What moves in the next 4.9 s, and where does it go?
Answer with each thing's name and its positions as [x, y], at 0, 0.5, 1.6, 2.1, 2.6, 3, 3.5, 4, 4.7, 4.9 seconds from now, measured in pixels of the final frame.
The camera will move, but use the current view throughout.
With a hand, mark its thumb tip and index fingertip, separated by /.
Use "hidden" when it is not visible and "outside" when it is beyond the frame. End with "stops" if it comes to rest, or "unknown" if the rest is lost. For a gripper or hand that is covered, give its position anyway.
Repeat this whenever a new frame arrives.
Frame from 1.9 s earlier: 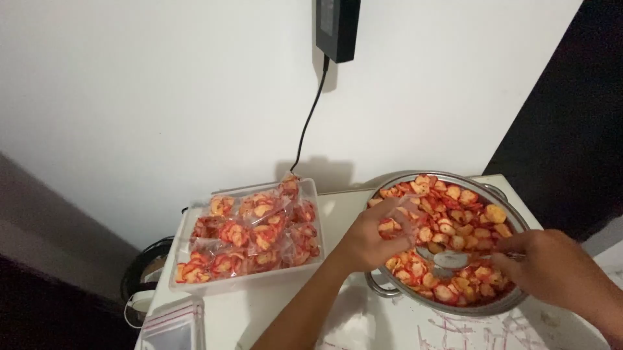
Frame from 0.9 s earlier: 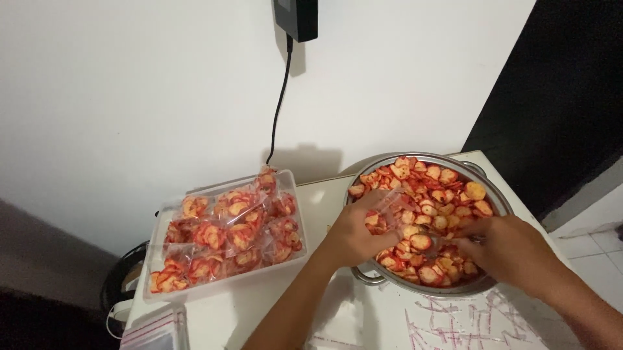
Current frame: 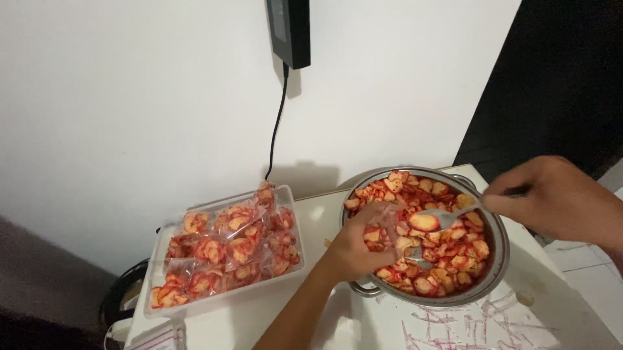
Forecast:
metal spoon: [469, 208] [435, 203] [449, 263] [455, 265] stops
small clear plastic bag of red chips: [382, 231] [381, 231] [343, 279] [331, 301] [335, 280] [343, 290] [349, 305] [352, 311] [354, 307] [349, 292]
left hand: [400, 249]/[400, 209] [397, 248]/[398, 205] [348, 289]/[354, 242] [339, 297]/[334, 268] [302, 267]/[312, 265] [320, 268]/[327, 263] [334, 272]/[346, 281] [343, 278]/[356, 276] [342, 278]/[354, 269] [342, 272]/[355, 273]
right hand: [487, 202]/[487, 214] [437, 207]/[457, 202] [440, 264]/[438, 248] [342, 280]/[339, 285] [364, 259]/[358, 265] [368, 263]/[366, 266] [358, 261]/[360, 238] [347, 277]/[348, 263] [352, 269]/[349, 267] [347, 272]/[353, 264]

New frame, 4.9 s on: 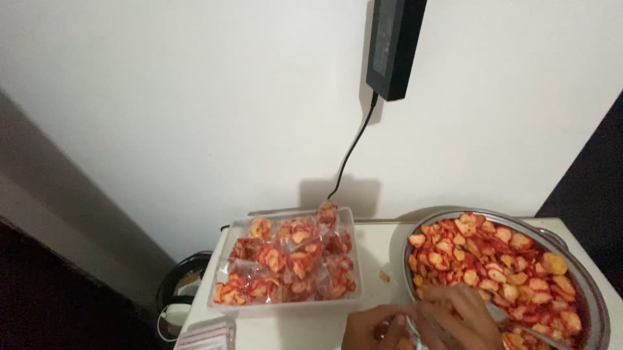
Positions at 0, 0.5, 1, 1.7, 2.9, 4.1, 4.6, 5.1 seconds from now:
small clear plastic bag of red chips: [410, 337] [411, 342] outside outside [377, 329] [383, 334] stops
left hand: [403, 314]/[416, 317] [405, 318]/[418, 311] [408, 334]/[415, 336] [414, 342]/[427, 331] [356, 284]/[367, 279] [364, 288]/[375, 283] stops
right hand: [411, 315]/[418, 309] [413, 313]/[415, 313] [412, 327]/[419, 321] [418, 322]/[425, 328] [532, 344]/outside unknown

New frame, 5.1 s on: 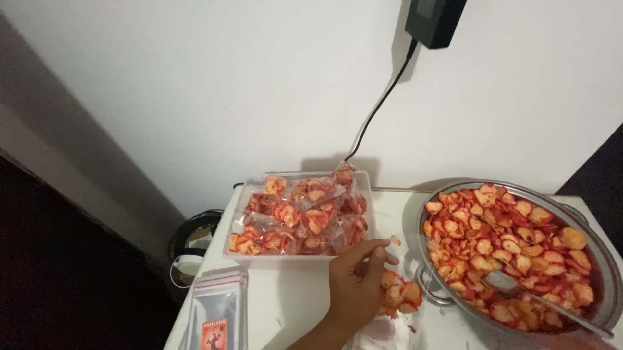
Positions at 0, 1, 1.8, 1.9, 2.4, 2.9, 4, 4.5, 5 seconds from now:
small clear plastic bag of red chips: [399, 289] [413, 294] [423, 304] [422, 304] [424, 308] [426, 308] [427, 283] [422, 273] [388, 249]
left hand: [380, 248]/[392, 244] [411, 269]/[412, 270] [404, 279]/[410, 273] [398, 284]/[407, 277] [404, 280]/[410, 281] [390, 283]/[411, 283] [412, 268]/[411, 270] [403, 263]/[401, 261] [371, 242]/[374, 244]

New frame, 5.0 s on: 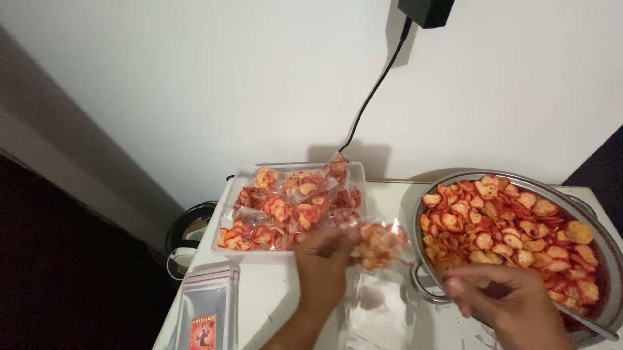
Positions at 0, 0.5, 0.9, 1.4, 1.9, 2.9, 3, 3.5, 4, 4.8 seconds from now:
small clear plastic bag of red chips: [378, 244] [431, 258] [440, 260] [408, 262] [422, 275] [431, 292] [427, 288] [431, 291] [440, 278] [272, 188]
left hand: [360, 236]/[363, 239] [407, 273]/[401, 259] [414, 291]/[408, 296] [398, 266]/[395, 261] [418, 291]/[423, 285] [407, 276]/[411, 292] [396, 267]/[392, 300] [408, 278]/[410, 295] [382, 261]/[396, 269] [281, 189]/[276, 189]
right hand: [450, 283]/[445, 275] [450, 274]/[447, 268] [461, 266]/[467, 261] [451, 282]/[448, 275] [443, 305]/[430, 269] [447, 270]/[454, 312] [463, 264]/[463, 306] [446, 274]/[462, 320] [473, 262]/[471, 289] [441, 292]/[441, 279]

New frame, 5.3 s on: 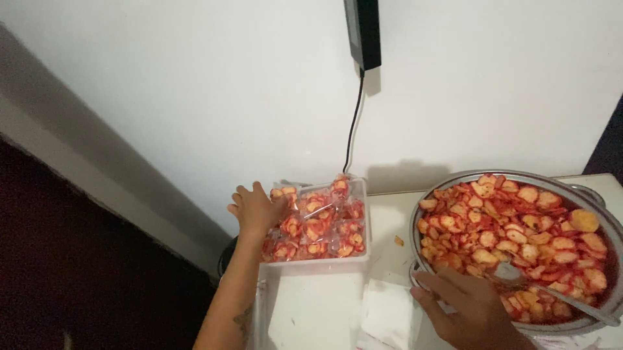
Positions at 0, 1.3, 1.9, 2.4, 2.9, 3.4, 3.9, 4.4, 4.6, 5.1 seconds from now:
small clear plastic bag of red chips: [286, 198] [306, 205] [286, 204] stops
small empty clear plastic bag: hidden hidden [380, 325] [394, 293] [417, 287] [411, 278] [408, 289] [399, 298] [399, 300] [402, 295]
left hand: [284, 197]/[264, 195] [294, 211]/[290, 219] [372, 262]/[371, 258] [377, 266]/[377, 261] [400, 279]/[404, 278] [399, 270]/[398, 272] [412, 281]/[406, 285] [404, 280]/[406, 282] [401, 284]/[405, 285] [397, 277]/[410, 278]
right hand: [416, 290]/[416, 278] [411, 296]/[411, 285] [391, 333]/[392, 325] [409, 328]/[411, 327] [442, 311]/[432, 299] [434, 268]/[443, 264] [410, 275]/[410, 265] [406, 291]/[406, 273] [413, 287]/[407, 283] [423, 298]/[406, 290]

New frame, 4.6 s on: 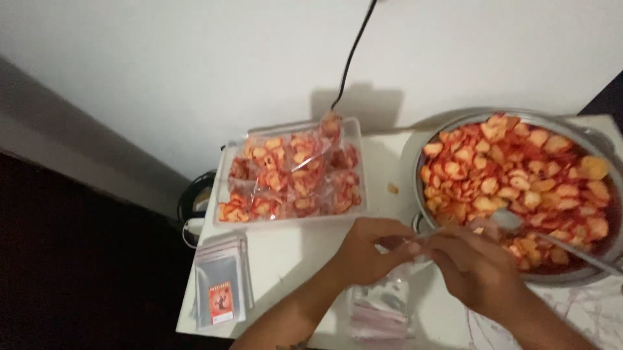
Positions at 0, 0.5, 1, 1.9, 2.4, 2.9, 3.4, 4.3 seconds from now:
metal spoon: [557, 243] [557, 243] [557, 243] [557, 243] [557, 243] [557, 243] [539, 224] [539, 225]
small empty clear plastic bag: [414, 261] [415, 254] [408, 250] [416, 257] [412, 257] [396, 251] [398, 242] [401, 245]
left hand: [417, 245]/[418, 244] [417, 240]/[424, 235] [405, 241]/[433, 231] [426, 265]/[444, 235] [425, 265]/[449, 237] [409, 239]/[433, 228] [407, 237]/[429, 221] [407, 238]/[436, 224]
right hand: [430, 247]/[424, 243] [433, 255]/[418, 248] [421, 262]/[404, 246] [411, 271]/[398, 257] [411, 274]/[410, 257] [563, 240]/[597, 222] [529, 226]/[552, 225] [539, 229]/[548, 228]

